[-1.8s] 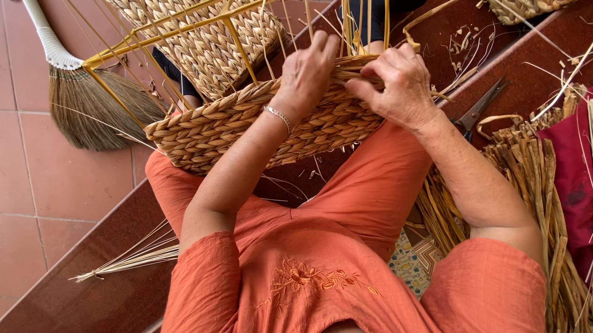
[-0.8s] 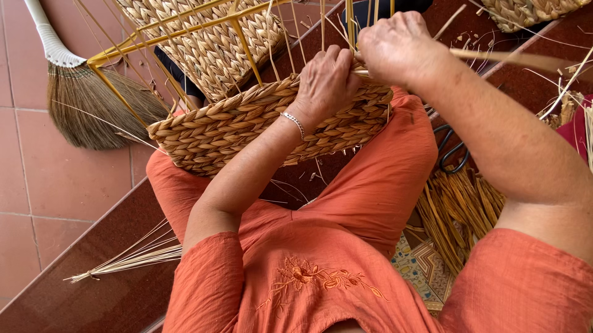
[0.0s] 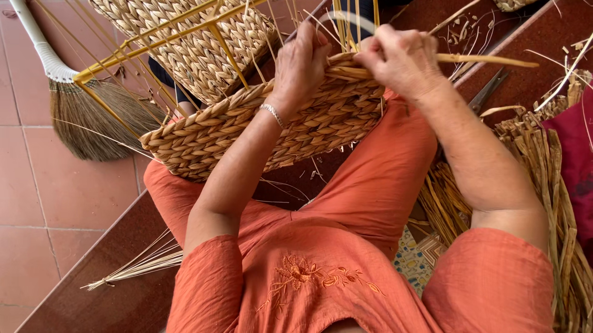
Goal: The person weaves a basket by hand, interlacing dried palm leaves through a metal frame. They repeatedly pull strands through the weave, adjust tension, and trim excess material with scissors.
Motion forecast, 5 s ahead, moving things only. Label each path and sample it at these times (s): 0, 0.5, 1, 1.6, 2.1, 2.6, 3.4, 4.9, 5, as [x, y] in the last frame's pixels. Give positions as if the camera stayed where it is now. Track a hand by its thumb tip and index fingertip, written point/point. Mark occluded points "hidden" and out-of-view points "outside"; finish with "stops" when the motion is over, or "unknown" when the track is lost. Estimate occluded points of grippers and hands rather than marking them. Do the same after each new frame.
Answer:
partly woven basket on yellow metal frame: [262, 120] [265, 106] [283, 100] [282, 114] [277, 122] [276, 118] [273, 120] [272, 115] [271, 113]
long dried tan leaf strand: hidden hidden hidden [432, 75] [430, 64] [444, 86] [476, 47] [483, 85] [458, 88]
left hand: [322, 43]/[316, 43] [316, 29]/[313, 18] [319, 18]/[317, 21] [335, 55]/[333, 58] [333, 74]/[330, 73] [333, 52]/[313, 7] [347, 52]/[351, 46] [345, 63]/[342, 63] [347, 47]/[337, 50]
right hand: [363, 49]/[378, 52] [498, 75]/[498, 73] [434, 157]/[444, 152] [425, 69]/[426, 62] [347, 62]/[360, 61] [405, 67]/[403, 55] [384, 73]/[390, 77] [367, 55]/[389, 53] [384, 58]/[397, 61]

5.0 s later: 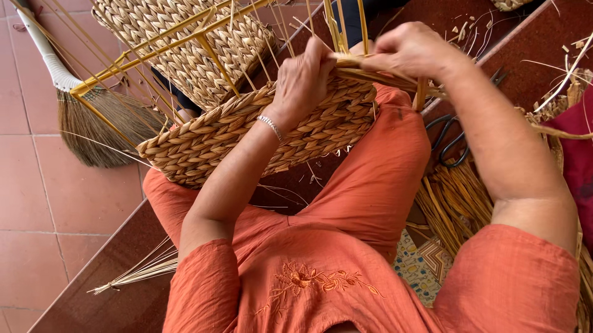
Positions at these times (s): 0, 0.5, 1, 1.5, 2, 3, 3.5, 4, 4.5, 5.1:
long dried tan leaf strand: [440, 91] [451, 69] [457, 71] [455, 94] [438, 57] [444, 30] [436, 70] [428, 13] outside [377, 21]
left hand: [329, 55]/[320, 58] [305, 42]/[310, 37] [328, 44]/[320, 21] [334, 47]/[338, 39] [349, 80]/[340, 74] [329, 50]/[320, 25] [336, 66]/[346, 52] [343, 55]/[345, 45] [351, 61]/[348, 61] [297, 105]/[302, 96]
right hand: [366, 64]/[380, 67] [452, 60]/[457, 67] [505, 62]/[515, 62] [383, 91]/[385, 77] [383, 24]/[393, 20] [368, 58]/[380, 55] [421, 81]/[427, 74] outside [361, 40]/[355, 35] [391, 14]/[379, 23]

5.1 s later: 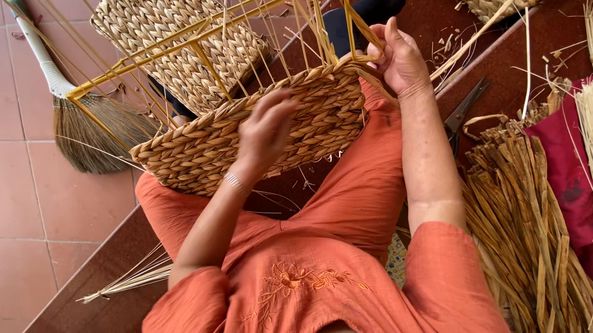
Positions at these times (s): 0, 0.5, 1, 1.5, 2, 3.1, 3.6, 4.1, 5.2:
partly woven basket on yellow metal frame: [250, 128] [243, 137] [237, 136] [231, 132] [229, 128] [240, 126] [248, 115] [244, 105] [250, 112]
tied bundle of thin pale strips: [586, 116] [586, 116] [586, 116] [586, 116] [586, 116] [586, 116] [586, 116] outside [582, 171]
long dried tan leaf strand: [366, 32] [396, 56] [402, 83] [386, 81] [430, 48] stops
left hand: [291, 112]/[295, 103] [131, 155]/[131, 151] [137, 138]/[154, 134] [137, 123]/[147, 128] [147, 137]/[122, 134] [240, 138]/[240, 123] [218, 130]/[214, 132] [211, 124]/[205, 125] [233, 111]/[231, 111]
right hand: [382, 25]/[371, 33] [434, 35]/[430, 31] [477, 68]/[457, 67] [488, 70]/[477, 74] [457, 80]/[440, 85] [381, 94]/[378, 89] [392, 81]/[393, 77] [574, 128]/outside [568, 146]/[574, 140]

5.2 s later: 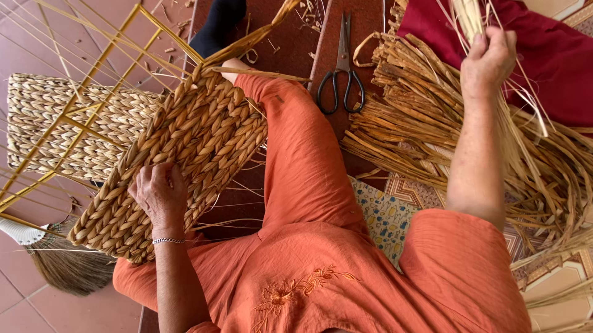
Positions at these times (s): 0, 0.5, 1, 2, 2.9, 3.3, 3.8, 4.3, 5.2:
partly woven basket on yellow metal frame: [167, 162] [169, 154] [170, 158] [176, 188] stops
tied bundle of thin pale strips: [484, 56] [432, 165] stops
thin pale strip: hidden hidden [376, 16] [217, 140] [247, 118] [268, 138] [248, 155] [274, 150] [244, 135]
thin pale strip: hidden hidden hidden hidden [410, 115] [318, 145] [299, 145] [294, 141] [337, 112]
left hand: [173, 166]/[171, 167] [173, 166]/[169, 167] [179, 167]/[176, 170] [219, 135]/[221, 132] [254, 128]/[256, 127] [253, 106]/[262, 115] [225, 122]/[234, 126] [269, 126]/[274, 130] [248, 137]/[251, 131]
right hand: [478, 39]/[480, 31] [384, 0]/[375, 21] [379, 10]/[377, 5] [428, 47]/[423, 49] [403, 78]/[402, 76] [274, 124]/[273, 123] [278, 131]/[275, 131] [275, 128]/[264, 117] [310, 66]/[309, 73]

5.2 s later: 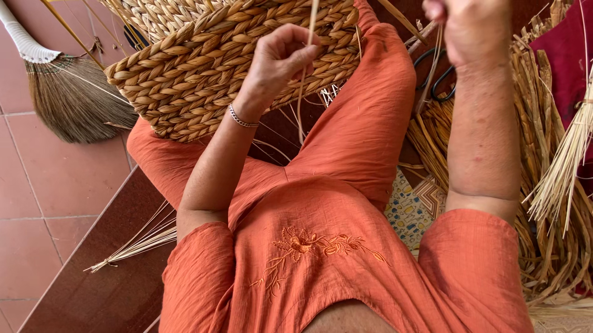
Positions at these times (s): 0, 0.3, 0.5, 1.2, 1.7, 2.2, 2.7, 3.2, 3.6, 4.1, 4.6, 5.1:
partly woven basket on yellow metal frame: [227, 63] [227, 63] [227, 63] [227, 63] [227, 63] [237, 50] [227, 56] [231, 62] [230, 50] [233, 51] [225, 50] [230, 52]
thin pale strip: [309, 44] [291, 61] [310, 56] [332, 40] [419, 20] [429, 15] outside [483, 0] [501, 4] [496, 19] [332, 56] [347, 27]
left hand: [314, 49]/[318, 44] [330, 55]/[327, 55] [336, 50]/[331, 48] [346, 52]/[345, 52] [371, 29]/[369, 6] outside outside outside outside outside outside outside
right hand: outside [373, 26]/[372, 30] [352, 49]/[352, 47] [361, 60]/[356, 60] [419, 42]/[416, 43] outside outside outside/[478, 2] [511, 0]/[501, 2] [495, 16]/[488, 17] [320, 66]/[320, 69] outside

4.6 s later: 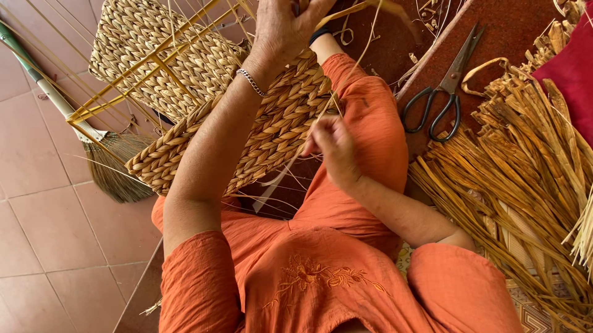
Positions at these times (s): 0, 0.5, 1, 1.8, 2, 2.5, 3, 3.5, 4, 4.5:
long dried tan leaf strand: [371, 6] [367, 10] [365, 14] [302, 5] [325, 5] [273, 37] [242, 114] [242, 126] [242, 126] [286, 154]
thin pale strip: [320, 120] [333, 97] [344, 115] [347, 118] [346, 119] [349, 129] stops
left hand: outside/[305, 13] [325, 24]/[329, 18] [331, 12]/[334, 6] [305, 27]/[299, 36] [317, 25]/[303, 33] [283, 62]/[273, 70] [211, 119]/[228, 121] [235, 122]/[246, 125] [236, 124]/[247, 126] [288, 164]/[294, 154]
right hand: [314, 127]/[315, 129] [335, 55]/[331, 54] [321, 55]/[321, 55] [320, 57]/[323, 30] [320, 41]/[319, 33] [348, 11]/[342, 21] [365, 11]/[361, 9] [416, 8]/[403, 14] [341, 51]/[339, 45] [325, 41]/[326, 38]

